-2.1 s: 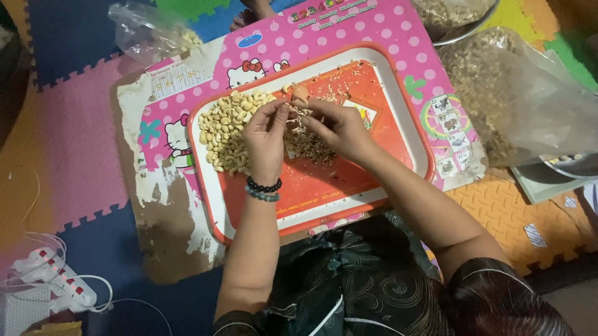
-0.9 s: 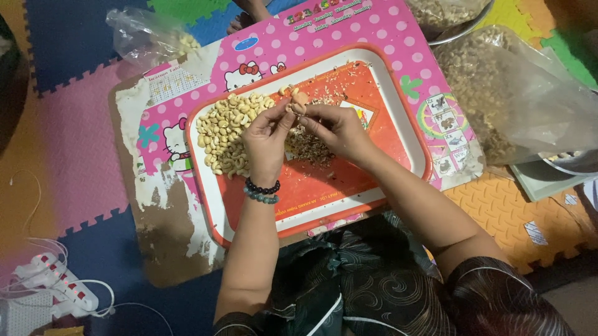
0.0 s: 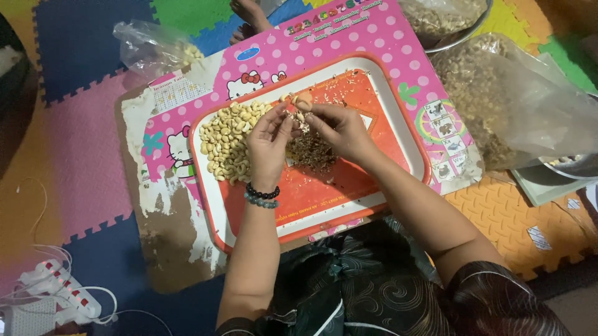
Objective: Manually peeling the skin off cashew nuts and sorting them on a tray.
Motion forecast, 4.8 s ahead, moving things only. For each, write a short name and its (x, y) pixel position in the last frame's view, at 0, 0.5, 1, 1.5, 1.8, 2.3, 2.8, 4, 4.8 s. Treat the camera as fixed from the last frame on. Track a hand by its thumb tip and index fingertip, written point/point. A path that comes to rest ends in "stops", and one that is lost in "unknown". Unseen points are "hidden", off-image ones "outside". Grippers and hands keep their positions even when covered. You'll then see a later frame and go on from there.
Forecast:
left hand: (290, 119)/(286, 103) (292, 121)/(291, 110) (297, 123)/(299, 121) (289, 120)/(293, 112) (292, 121)/(298, 117) (280, 116)/(292, 116) (290, 119)/(292, 111) (294, 120)/(293, 113) (295, 122)/(297, 116)

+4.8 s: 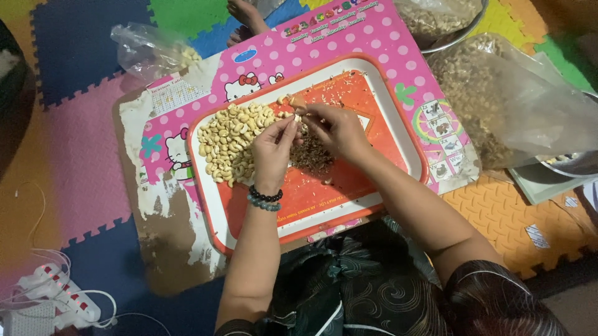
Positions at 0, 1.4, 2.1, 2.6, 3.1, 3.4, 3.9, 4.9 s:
small dark peeling knife: (320, 121) (327, 121) (320, 115) (317, 122) (319, 121) (317, 121) (326, 133) (321, 122)
left hand: (293, 123)/(295, 117) (302, 134)/(303, 121) (290, 125)/(291, 114) (294, 126)/(293, 121) (295, 125)/(295, 120) (292, 123)/(292, 118) (296, 123)/(296, 117) (292, 120)/(295, 113)
right hand: (305, 118)/(301, 109) (300, 130)/(304, 90) (299, 113)/(301, 96) (298, 123)/(300, 119) (300, 123)/(303, 123) (295, 120)/(299, 123) (307, 114)/(304, 126) (290, 121)/(295, 126)

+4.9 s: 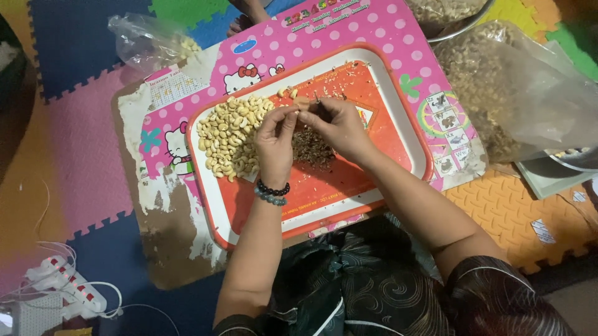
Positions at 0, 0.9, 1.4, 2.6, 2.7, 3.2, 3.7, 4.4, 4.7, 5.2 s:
small dark peeling knife: (324, 114) (331, 110) (329, 112) (347, 101) (351, 95) (349, 132) (357, 118) (353, 101) (348, 101) (329, 96)
left hand: (294, 112)/(298, 105) (296, 113)/(299, 108) (300, 118)/(298, 107) (276, 111)/(280, 104) (273, 109)/(277, 104) (255, 110)/(260, 102) (250, 108)/(254, 98) (246, 108)/(254, 98) (239, 110)/(243, 99) (229, 111)/(226, 100)
right hand: (292, 113)/(298, 118) (293, 103)/(304, 107) (297, 108)/(302, 109) (318, 98)/(324, 96) (324, 93)/(331, 91) (312, 144)/(315, 132) (317, 121)/(325, 95) (318, 112)/(320, 98) (310, 114)/(313, 110) (287, 112)/(297, 105)

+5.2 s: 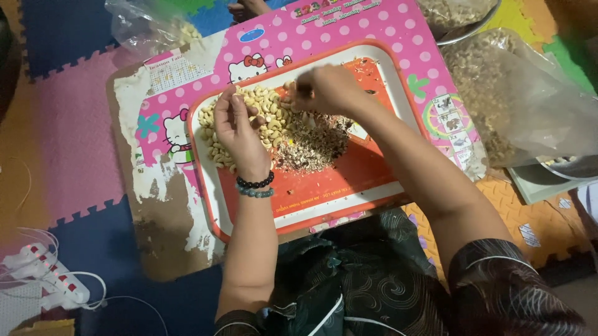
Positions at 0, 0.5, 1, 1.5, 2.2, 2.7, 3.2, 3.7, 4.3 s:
small dark peeling knife: (336, 92) (351, 99) (335, 97) (319, 97) (334, 87) (324, 107) (317, 114) stops
pale cashew nut: hidden hidden hidden hidden hidden (274, 102) (284, 108) stops
left hand: (237, 100)/(235, 90) (237, 97)/(239, 88) (241, 106)/(241, 97) (259, 115)/(259, 108) (274, 135)/(267, 134) (273, 103)/(273, 98) (280, 104)/(279, 108) stops
right hand: (293, 106)/(303, 100) (314, 114)/(322, 106) (303, 105)/(303, 98) (288, 104)/(286, 93) (314, 98)/(312, 78) (310, 104)/(301, 93) (294, 108)/(287, 94) (299, 113)/(291, 100) (299, 110)/(291, 100)

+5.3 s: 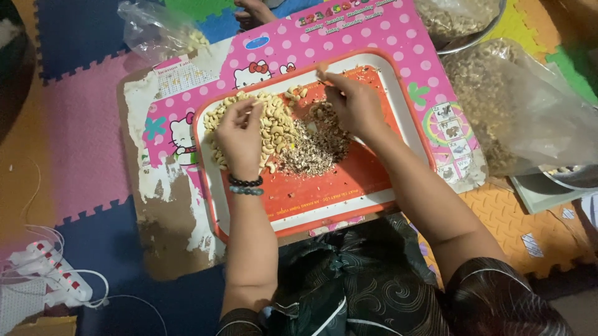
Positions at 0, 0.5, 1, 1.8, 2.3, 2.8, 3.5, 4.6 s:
small dark peeling knife: (344, 95) (340, 94) (339, 94) (339, 96) (349, 91) (338, 94) (326, 98) (312, 117)
left hand: (260, 106)/(253, 100) (235, 118)/(237, 111) (252, 143)/(254, 131) (209, 148)/(213, 144) (220, 139)/(223, 134) (251, 132)/(249, 128) (276, 121)/(274, 109) (282, 115)/(283, 108)
right hand: (329, 91)/(324, 79) (322, 103)/(326, 77) (323, 100)/(326, 76) (324, 106)/(324, 79) (333, 99)/(338, 77) (323, 101)/(324, 80) (317, 94)/(305, 71) (299, 117)/(288, 104)

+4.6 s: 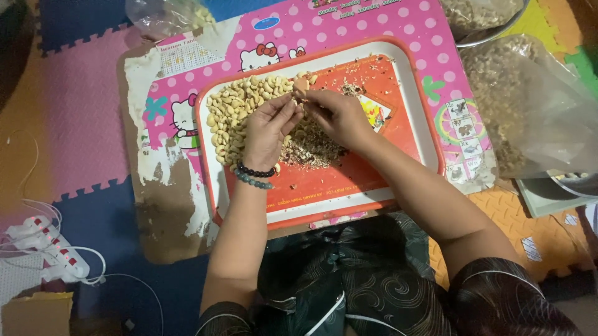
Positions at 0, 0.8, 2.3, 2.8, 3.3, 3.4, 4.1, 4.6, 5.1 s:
small dark peeling knife: (322, 108) (357, 84) (320, 112) (320, 112) (354, 89) (363, 81) (356, 88) (327, 107) (324, 112)
pale cashew nut: (299, 105) (329, 116) (298, 106) (297, 105) (258, 97) hidden hidden hidden hidden
left hand: (291, 104)/(292, 96) (325, 125)/(328, 112) (296, 107)/(294, 99) (297, 108)/(293, 100) (262, 105)/(254, 93) (264, 104)/(256, 94) (304, 110)/(305, 101) (298, 110)/(294, 94) (297, 110)/(293, 97)
right hand: (308, 107)/(298, 93) (339, 76)/(333, 64) (312, 108)/(303, 103) (310, 111)/(300, 102) (338, 84)/(334, 78) (350, 75)/(344, 66) (337, 82)/(334, 63) (307, 105)/(302, 94) (314, 106)/(305, 103)

